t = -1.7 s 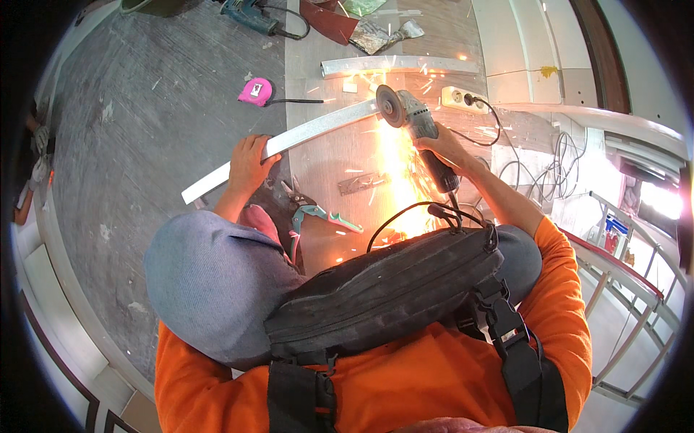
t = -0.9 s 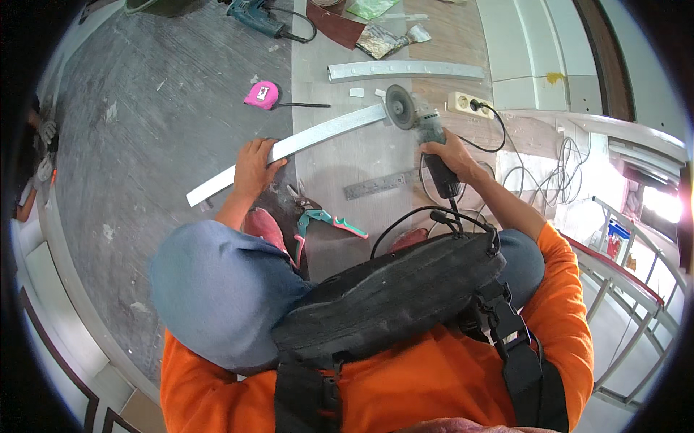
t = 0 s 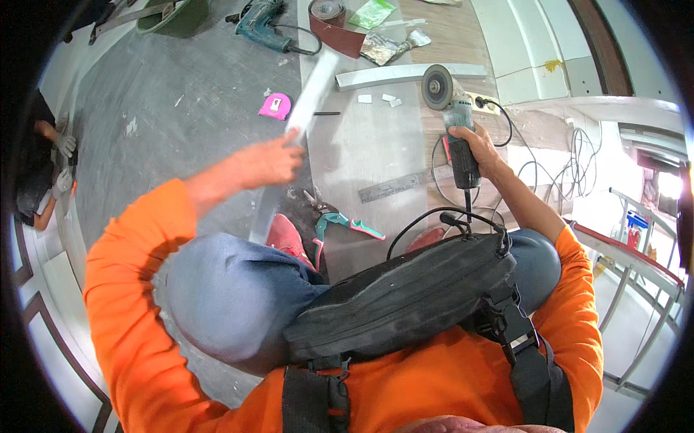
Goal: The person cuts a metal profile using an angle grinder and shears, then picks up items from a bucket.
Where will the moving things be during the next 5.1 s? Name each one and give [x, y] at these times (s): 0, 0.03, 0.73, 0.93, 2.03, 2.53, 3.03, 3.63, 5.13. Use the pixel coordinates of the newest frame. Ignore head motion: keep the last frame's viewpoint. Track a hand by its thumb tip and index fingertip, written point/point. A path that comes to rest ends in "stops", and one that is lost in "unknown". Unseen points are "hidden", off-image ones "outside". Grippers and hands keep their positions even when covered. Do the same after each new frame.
silver metal profile: [294, 141] [295, 146] [310, 162] [308, 158] [308, 156] [307, 156] [308, 156] [309, 155] [291, 148]
angle grinder: [459, 122] [459, 122] [457, 126] [455, 130] [442, 152] [443, 150] [444, 149] [442, 147] [451, 138]
left hand: [279, 174]/[281, 175] [284, 182]/[286, 184] [307, 186]/[295, 165] [311, 170]/[306, 148] [312, 166]/[310, 145] [312, 166]/[309, 145] [312, 165]/[309, 145] [314, 166]/[310, 145] [290, 158]/[294, 132]
right hand: [453, 128]/[454, 128] [453, 128]/[453, 128] [452, 135]/[450, 132] [449, 139]/[449, 134] [436, 165]/[441, 157] [435, 165]/[440, 159] [437, 164]/[440, 156] [436, 162]/[439, 155] [444, 148]/[445, 145]

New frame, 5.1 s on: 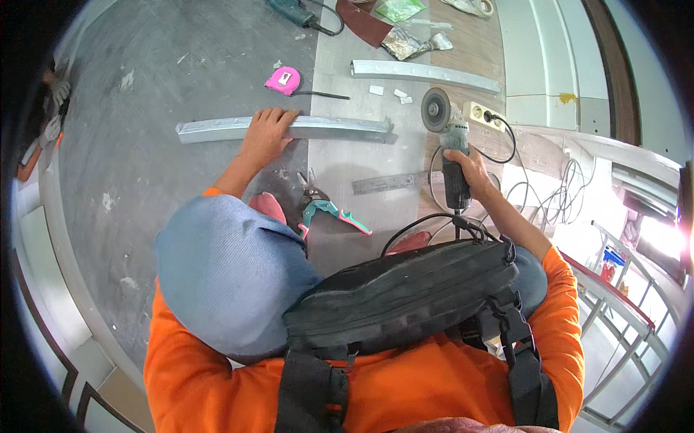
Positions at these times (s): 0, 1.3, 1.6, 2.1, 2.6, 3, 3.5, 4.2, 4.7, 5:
silver metal profile: [291, 126] [291, 120] [285, 127] [274, 111] [230, 77] [226, 92] [240, 61] [306, 140] stops
angle grinder: [454, 143] [460, 146] [449, 144] [457, 143] [450, 141] [453, 140] [458, 140] [444, 148] [436, 151] [435, 149]
left hand: [287, 136]/[297, 110] [306, 137]/[308, 110] [297, 142]/[298, 115] [289, 124]/[286, 94] [227, 59]/[221, 63] [213, 76]/[211, 84] [261, 69]/[245, 62] [310, 150]/[312, 126] stops
right hand: [447, 152]/[447, 149] [456, 155]/[454, 151] [447, 154]/[446, 152] [450, 154]/[451, 151] [446, 152]/[446, 147] [448, 152]/[448, 147] [451, 149]/[453, 147] [437, 160]/[440, 151] [429, 163]/[434, 157] [428, 164]/[434, 156]

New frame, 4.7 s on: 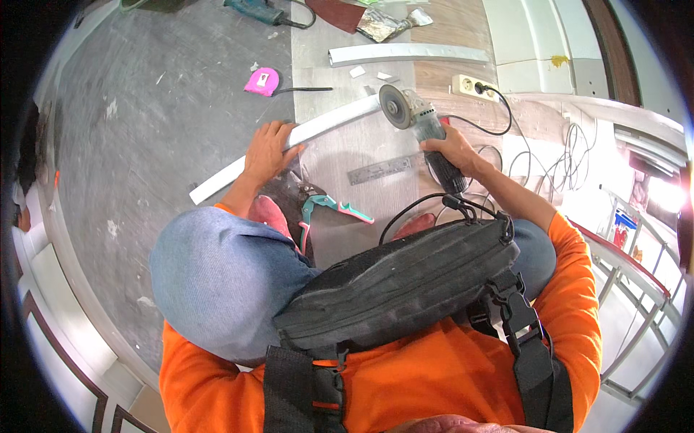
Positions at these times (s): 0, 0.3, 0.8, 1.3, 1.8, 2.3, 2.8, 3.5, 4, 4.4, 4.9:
silver metal profile: [291, 137] [290, 137] [289, 137] [290, 137] [288, 138] [289, 137] [252, 124] [227, 136] [235, 129] [240, 132] [252, 132]
angle grinder: [428, 131] [428, 129] [427, 129] [426, 126] [424, 125] [422, 122] [435, 112] [442, 117] stops
left hand: [299, 146]/[295, 124] [298, 146]/[294, 125] [299, 146]/[295, 125] [300, 147]/[294, 126] [299, 147]/[294, 126] [300, 147]/[295, 124] [263, 133]/[247, 109] [206, 108]/[207, 117] [205, 119]/[215, 127] [230, 127]/[231, 156] [253, 142]/[251, 122]
right hand: [423, 145]/[428, 138] [422, 146]/[427, 137] [422, 147]/[427, 136] [419, 144]/[421, 134] [418, 142]/[421, 132] [416, 140]/[421, 125] [429, 126]/[433, 121] [437, 133]/[438, 127] [433, 134]/[435, 129] [432, 134]/[434, 127] [437, 135]/[444, 120]

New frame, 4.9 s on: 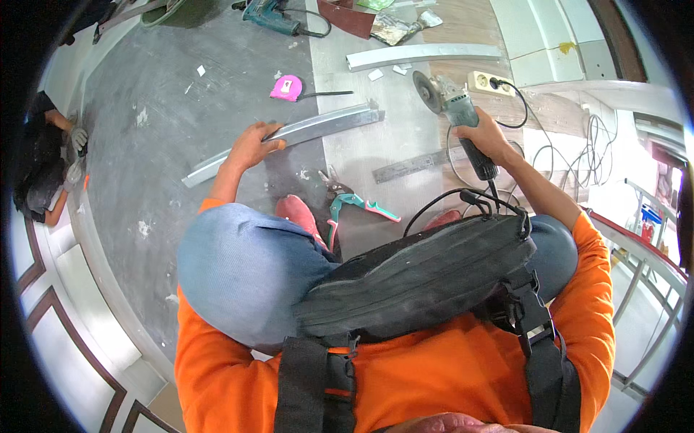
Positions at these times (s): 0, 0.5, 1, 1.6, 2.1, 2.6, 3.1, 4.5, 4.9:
silver metal profile: [280, 137] [286, 136] [286, 136] [284, 135] [292, 136] [292, 141] [290, 141] [273, 126] [268, 116]
angle grinder: [460, 115] [446, 114] [434, 111] [434, 108] [449, 101] [434, 102] [427, 99] [452, 104] [442, 95]
left hand: [281, 147]/[279, 128] [294, 145]/[288, 124] [296, 145]/[289, 125] [296, 143]/[288, 122] [308, 145]/[294, 137] [308, 154]/[303, 142] [306, 154]/[302, 142] [297, 126]/[304, 112] [290, 122]/[299, 107]
right hand: [456, 131]/[463, 117] [445, 134]/[448, 118] [437, 130]/[440, 114] [438, 131]/[437, 112] [451, 121]/[457, 93] [440, 122]/[442, 92] [437, 118]/[436, 91] [459, 125]/[460, 95] [448, 112]/[451, 84]

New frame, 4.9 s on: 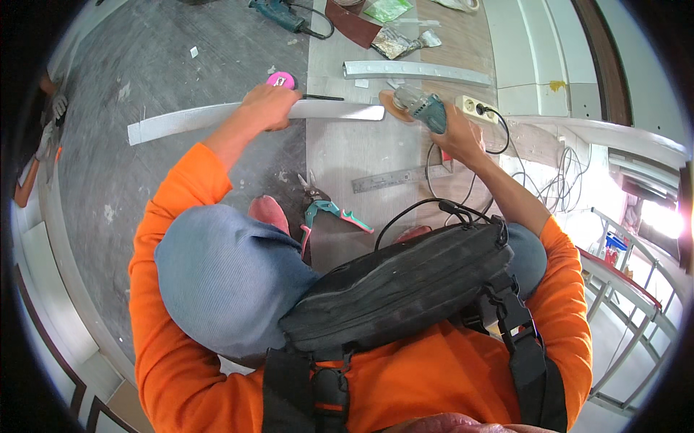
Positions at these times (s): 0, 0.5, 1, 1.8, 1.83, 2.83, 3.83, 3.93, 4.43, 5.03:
silver metal profile: [256, 109] [261, 115] [269, 116] [270, 112] [270, 112] [218, 101] [258, 128] [258, 129] [253, 125] [259, 119]
angle grinder: [430, 114] [421, 111] [442, 109] [438, 127] [437, 127] [450, 117] [415, 121] [414, 120] [432, 115] [439, 122]
left hand: [277, 119]/[289, 105] [274, 126]/[288, 111] [282, 130]/[293, 99] [289, 117]/[307, 102] [289, 118]/[307, 101] [186, 86]/[196, 95] [252, 113]/[254, 124] [250, 112]/[252, 124] [246, 108]/[239, 118] [248, 96]/[244, 105]
right hand: [434, 131]/[441, 105] [429, 128]/[434, 103] [444, 129]/[455, 105] [442, 147]/[449, 122] [441, 147]/[448, 122] [445, 136]/[458, 117] [428, 140]/[428, 110] [428, 139]/[428, 110] [435, 138]/[440, 107] [443, 144]/[450, 114]

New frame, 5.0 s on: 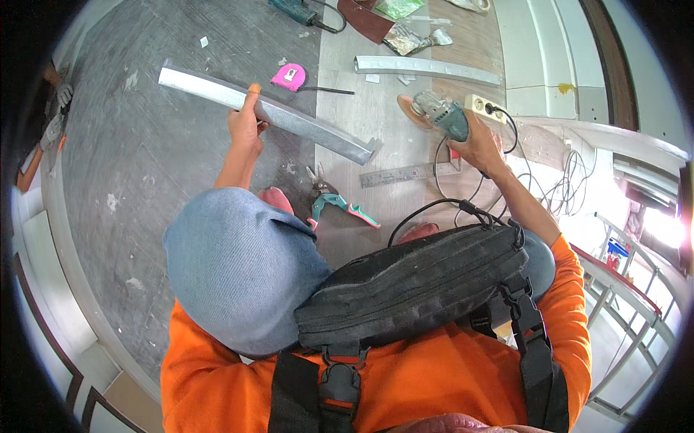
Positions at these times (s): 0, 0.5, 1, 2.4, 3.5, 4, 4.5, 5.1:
silver metal profile: [268, 110] [268, 128] [267, 129] [276, 116] [288, 111] [287, 112] [284, 117] [316, 110]
angle grinder: [448, 119] [428, 123] [415, 122] [439, 124] [448, 118] [445, 118] [445, 121] [453, 111]
left hand: [257, 87]/[253, 95] [249, 111]/[254, 122] [249, 111]/[253, 122] [268, 130]/[257, 135] [295, 120]/[302, 96] [293, 122]/[300, 98] [293, 125]/[297, 101] [314, 118]/[304, 124]
right hand: [452, 141]/[459, 111] [435, 144]/[437, 115] [427, 139]/[426, 110] [443, 146]/[450, 118] [450, 141]/[458, 109] [447, 141]/[453, 110] [449, 143]/[454, 115] [452, 133]/[466, 103]

